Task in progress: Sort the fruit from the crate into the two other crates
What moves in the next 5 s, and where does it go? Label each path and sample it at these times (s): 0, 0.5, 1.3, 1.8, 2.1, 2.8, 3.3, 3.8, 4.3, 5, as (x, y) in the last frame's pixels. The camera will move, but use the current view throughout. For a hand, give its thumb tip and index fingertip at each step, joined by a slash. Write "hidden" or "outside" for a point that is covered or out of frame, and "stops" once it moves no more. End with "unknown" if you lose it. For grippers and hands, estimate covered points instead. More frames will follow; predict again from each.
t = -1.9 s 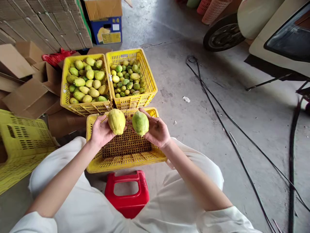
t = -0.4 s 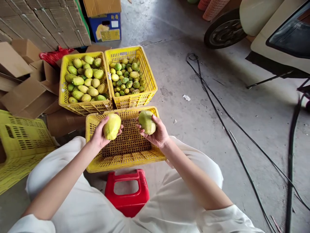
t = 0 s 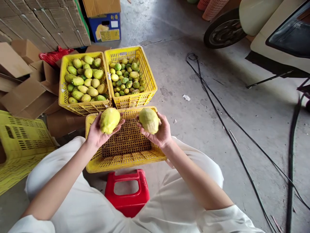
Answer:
large ridged yellow fruit: (109, 120) (109, 122) (110, 124) (112, 121) (108, 122) (110, 122) (111, 121) (109, 122) (110, 120) (118, 133)
green fruit with pale patch: (149, 120) (147, 120) (152, 124) (153, 119) (147, 120) (146, 116) (149, 120) (147, 120) (146, 118) (125, 87)
left hand: (103, 112)/(113, 108) (103, 113)/(111, 106) (101, 112)/(113, 110) (103, 114)/(113, 109) (100, 110)/(111, 111) (101, 112)/(112, 111) (103, 115)/(112, 112) (106, 113)/(110, 112) (104, 112)/(110, 111) (112, 126)/(114, 125)
right hand: (153, 112)/(143, 111) (154, 117)/(145, 109) (151, 113)/(146, 112) (154, 112)/(146, 106) (153, 111)/(145, 109) (153, 112)/(144, 109) (152, 110)/(145, 108) (149, 111)/(144, 109) (146, 115)/(145, 108) (127, 98)/(127, 88)

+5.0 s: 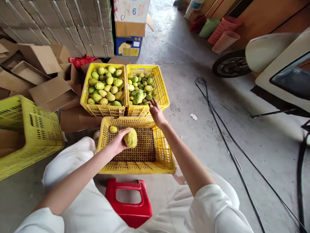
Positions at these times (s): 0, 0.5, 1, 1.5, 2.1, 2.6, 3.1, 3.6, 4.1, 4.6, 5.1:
large ridged yellow fruit: (130, 138) (128, 143) (111, 89) (110, 86) stops
green fruit with pale patch: (139, 96) (150, 87) stops
yellow fruit with dark spots: (113, 129) (113, 129) (113, 129) (113, 129) (120, 134) (127, 138) (146, 136) (154, 122) (155, 127) (148, 126) (158, 126)
left hand: (130, 130)/(131, 130) (128, 134)/(127, 135) (100, 90)/(105, 90) (117, 128)/(118, 122) (120, 133)/(117, 130) (130, 135)/(128, 136) (148, 132)/(146, 125) (155, 131)/(149, 114) (149, 124)/(146, 118) (141, 117)/(147, 116) (136, 112)/(151, 115)
right hand: (147, 107)/(147, 99) (139, 163)/(139, 168) (140, 161)/(142, 166) (142, 163)/(142, 168) (142, 165)/(142, 169) (141, 161)/(140, 165) (153, 136)/(145, 135) (158, 130)/(153, 119) (162, 120)/(152, 117) (151, 124)/(146, 117) (164, 117)/(154, 119)

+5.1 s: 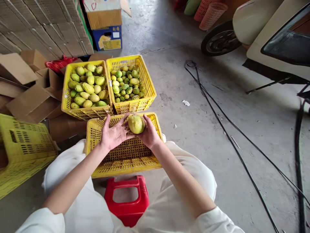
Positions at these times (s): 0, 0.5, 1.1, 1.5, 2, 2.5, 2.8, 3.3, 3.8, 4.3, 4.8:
yellow fruit with dark spots: (136, 124) (133, 122) (118, 133) (123, 125) (130, 119) (126, 124) (125, 125) (134, 125) (128, 126) (121, 125) (125, 125)
left hand: (111, 112)/(130, 113) (112, 115)/(128, 114) (116, 118)/(122, 124) (117, 119)/(120, 117) (127, 122)/(125, 110) (126, 122)/(128, 118) (127, 123)/(125, 116) (128, 126)/(124, 114) (132, 134)/(125, 122) (128, 133)/(119, 118) (127, 138)/(121, 115)
right hand: (142, 113)/(134, 115) (143, 118)/(134, 111) (143, 116)/(133, 113) (144, 115)/(134, 112) (132, 127)/(134, 109) (127, 133)/(136, 120) (130, 123)/(133, 118) (133, 119)/(131, 119) (133, 119)/(129, 115) (131, 122)/(127, 119) (128, 133)/(131, 120)

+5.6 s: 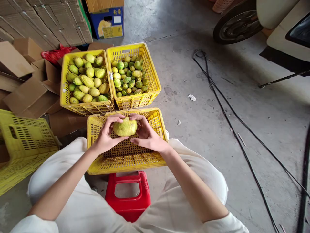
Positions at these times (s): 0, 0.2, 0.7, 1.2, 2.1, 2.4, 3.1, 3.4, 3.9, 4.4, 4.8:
yellow fruit with dark spots: (125, 127) (126, 127) (126, 125) (123, 127) (125, 131) (124, 133) (129, 132) (130, 129) (125, 124) (128, 129) (127, 127)
left hand: (129, 137)/(122, 123) (129, 136)/(123, 124) (119, 126)/(128, 122) (131, 136)/(119, 121) (131, 141)/(125, 127) (126, 138)/(125, 125) (130, 143)/(124, 125) (126, 134)/(124, 123) (126, 132)/(116, 125) (118, 130)/(121, 123) (124, 128)/(128, 124)
right hand: (130, 140)/(132, 120) (130, 129)/(132, 121) (132, 131)/(135, 119) (131, 133)/(128, 120) (126, 135)/(130, 128) (129, 135)/(129, 127) (130, 134)/(130, 125) (130, 137)/(131, 120) (129, 131)/(130, 119) (132, 130)/(134, 122) (134, 124)/(133, 125)

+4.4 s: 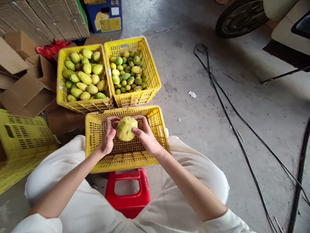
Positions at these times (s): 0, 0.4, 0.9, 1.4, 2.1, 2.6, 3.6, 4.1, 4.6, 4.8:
yellow fruit with dark spots: (127, 128) (126, 126) (129, 131) (135, 133) (120, 126) (118, 125) (123, 130) (134, 128) (132, 134) (128, 132)
left hand: (116, 129)/(119, 122) (123, 127)/(127, 123) (127, 136)/(122, 126) (133, 138)/(126, 130) (123, 129)/(121, 123) (121, 125)/(122, 118) (109, 115)/(126, 118) (107, 112)/(128, 116) (121, 120)/(130, 124) (127, 127)/(132, 123)
right hand: (131, 129)/(133, 120) (132, 122)/(132, 123) (131, 125)/(131, 125) (139, 117)/(127, 129) (133, 118)/(131, 127) (131, 120)/(130, 127) unknown

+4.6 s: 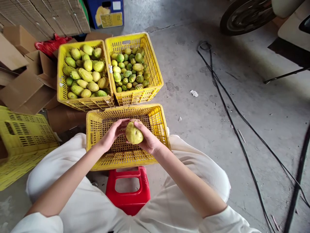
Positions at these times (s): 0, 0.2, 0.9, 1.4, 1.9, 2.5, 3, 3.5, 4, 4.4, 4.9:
yellow fruit with dark spots: (134, 132) (130, 130) (126, 125) (128, 129) (127, 133) (127, 132) (128, 131) (128, 131) (130, 128) stops
left hand: (123, 118)/(132, 122) (129, 125)/(133, 122) (135, 137)/(127, 115) (138, 143)/(129, 117) (136, 142)/(130, 122) (137, 145)/(129, 119) (133, 137)/(131, 119) (133, 139)/(130, 120) (133, 140)/(129, 116) (134, 140)/(131, 117) (133, 140)/(132, 117)
right hand: (133, 121)/(132, 122) (135, 119)/(129, 121) (133, 121)/(129, 120) (131, 129)/(131, 124) (123, 139)/(123, 130) (127, 136)/(127, 134) (125, 136)/(130, 128) (127, 132)/(127, 126) (136, 128)/(137, 125) (140, 128)/(136, 126) (139, 128)/(134, 126)

